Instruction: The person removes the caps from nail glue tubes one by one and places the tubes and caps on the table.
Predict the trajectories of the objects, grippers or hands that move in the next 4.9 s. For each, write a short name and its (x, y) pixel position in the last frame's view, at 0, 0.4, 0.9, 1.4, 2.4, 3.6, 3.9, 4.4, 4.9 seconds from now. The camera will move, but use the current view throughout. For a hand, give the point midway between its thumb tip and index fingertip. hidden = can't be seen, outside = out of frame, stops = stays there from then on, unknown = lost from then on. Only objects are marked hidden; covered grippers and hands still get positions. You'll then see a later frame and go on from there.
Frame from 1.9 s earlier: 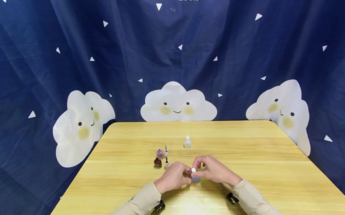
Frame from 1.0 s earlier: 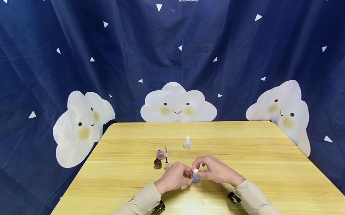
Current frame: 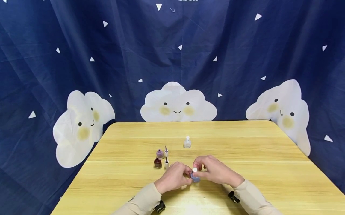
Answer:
blue nail polish bottle: (196, 178) (196, 178) (196, 178) (196, 177) (192, 179) (155, 172) stops
white cap with blue brush: (195, 170) (195, 171) (196, 170) (199, 166) (201, 157) (170, 170) (166, 172) stops
left hand: (192, 181) (192, 182) (192, 181) (192, 182) (189, 183) (152, 175) stops
right hand: (193, 175) (192, 175) (192, 174) (197, 169) (199, 157) (168, 174) (165, 176) (165, 177) (167, 179)

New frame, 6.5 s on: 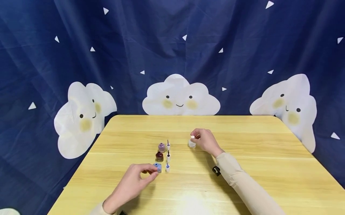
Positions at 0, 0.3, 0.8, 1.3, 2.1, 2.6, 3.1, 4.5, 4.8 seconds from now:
clear nail polish bottle with white cap: (192, 143) (194, 151) (197, 157) (199, 156) (202, 156) stops
left hand: (158, 174) (179, 180) (195, 165) (199, 159) (201, 157) (202, 157) stops
right hand: (190, 139) (192, 148) (195, 154) (198, 154) (201, 152) (202, 153) stops

